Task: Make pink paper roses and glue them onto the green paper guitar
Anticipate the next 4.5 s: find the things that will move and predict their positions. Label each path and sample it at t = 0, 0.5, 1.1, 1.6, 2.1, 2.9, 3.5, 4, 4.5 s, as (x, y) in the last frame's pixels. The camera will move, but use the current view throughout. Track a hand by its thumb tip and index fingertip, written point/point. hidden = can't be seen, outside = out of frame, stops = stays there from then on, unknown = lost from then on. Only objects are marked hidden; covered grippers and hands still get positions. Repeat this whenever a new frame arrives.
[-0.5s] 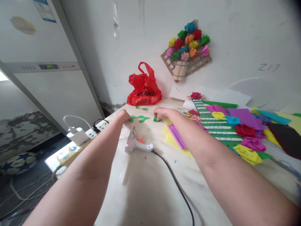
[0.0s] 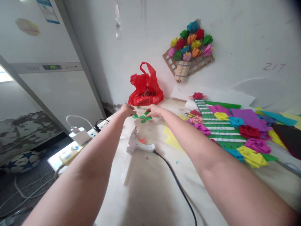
bunch of green paper leaves: (142, 117) (142, 117) (142, 118) (144, 119) (144, 119) (148, 105) (182, 106) (293, 152) (284, 176)
left hand: (137, 113)/(133, 110) (137, 117)/(134, 113) (137, 119)/(134, 117) (142, 118)/(140, 115) (143, 119)/(142, 115) (148, 106)/(145, 105) (180, 99)/(181, 101) (263, 130)/(253, 129) (249, 126)/(240, 126)
right hand: (147, 117)/(145, 115) (144, 122)/(143, 118) (144, 121)/(144, 119) (150, 124)/(148, 121) unknown

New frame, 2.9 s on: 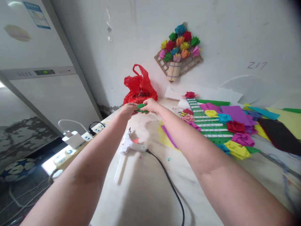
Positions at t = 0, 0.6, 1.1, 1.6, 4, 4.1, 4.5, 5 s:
bunch of green paper leaves: (142, 107) (172, 106) (275, 144) (268, 167) stops
small pair of green paper leaves: (137, 109) (137, 109) (137, 109) (137, 109) (140, 118) (141, 117) (165, 114) (231, 134)
left hand: (141, 108)/(138, 107) (169, 99)/(171, 101) (242, 125)/(235, 125) (231, 122)/(225, 122) (138, 121)/(137, 118) (140, 120)/(139, 117) (169, 111)/(162, 109) (239, 131)/(225, 134)
right hand: (140, 110)/(142, 109) (171, 110)/(168, 101) (272, 151)/(259, 139) (274, 158)/(259, 149) (141, 122)/(142, 120) (142, 121)/(144, 119) (167, 115)/(168, 117) (228, 134)/(231, 136)

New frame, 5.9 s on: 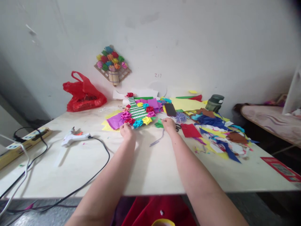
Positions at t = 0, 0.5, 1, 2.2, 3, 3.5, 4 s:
right hand: (162, 121)/(162, 122) (161, 123)/(160, 124) (161, 123)/(160, 124) (154, 122)/(153, 121) stops

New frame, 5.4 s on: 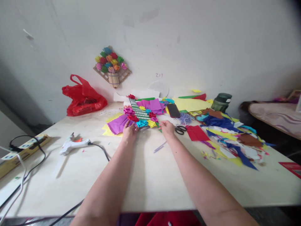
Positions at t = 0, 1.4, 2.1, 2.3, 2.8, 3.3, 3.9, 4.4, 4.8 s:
green paper guitar with roses: (142, 114) (141, 116) (146, 111) (151, 113) (157, 118) (158, 125) (157, 125) (156, 128) (156, 128)
left hand: (136, 126)/(130, 120) (134, 124)/(131, 122) (134, 124)/(133, 119) (135, 124)/(136, 119) (136, 127)/(138, 122) (135, 128)/(138, 124) (132, 122)/(137, 121) (140, 129)/(142, 126) (135, 122)/(141, 125)
right hand: (161, 124)/(159, 123) (151, 130)/(151, 132) (172, 111)/(167, 113) (176, 110)/(167, 114) (178, 113)/(173, 114) unknown

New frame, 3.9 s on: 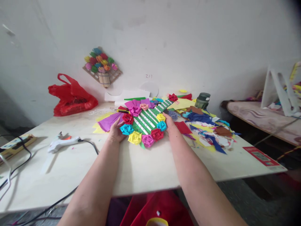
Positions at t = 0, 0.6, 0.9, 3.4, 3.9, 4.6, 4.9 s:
green paper guitar with roses: (146, 122) (145, 124) (145, 124) (141, 129) (137, 122) (141, 127) (142, 131)
left hand: (122, 120)/(127, 119) (130, 126)/(131, 123) (125, 119)/(130, 122) (123, 124)/(124, 123) (119, 119)/(119, 120) (119, 116)/(127, 118) (122, 121)/(125, 121)
right hand: (161, 112)/(157, 112) (160, 112)/(156, 112) (160, 111)/(156, 111) (160, 110)/(152, 113) (160, 109)/(153, 115) (155, 115)/(154, 116) (155, 116)/(153, 117)

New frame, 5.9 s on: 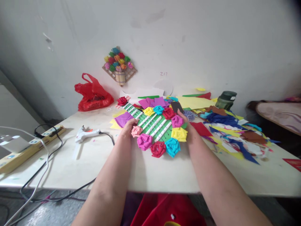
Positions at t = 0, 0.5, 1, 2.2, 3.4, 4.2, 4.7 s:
green paper guitar with roses: (156, 127) (149, 114) (149, 113) (153, 114) stops
left hand: (138, 120)/(136, 121) (136, 116)/(132, 120) (135, 116)/(132, 120) (140, 117)/(138, 117) (142, 118)/(140, 122) (143, 118)/(143, 122) (141, 117)/(139, 121)
right hand: (177, 110)/(171, 115) (178, 110)/(168, 112) (174, 111)/(168, 112) stops

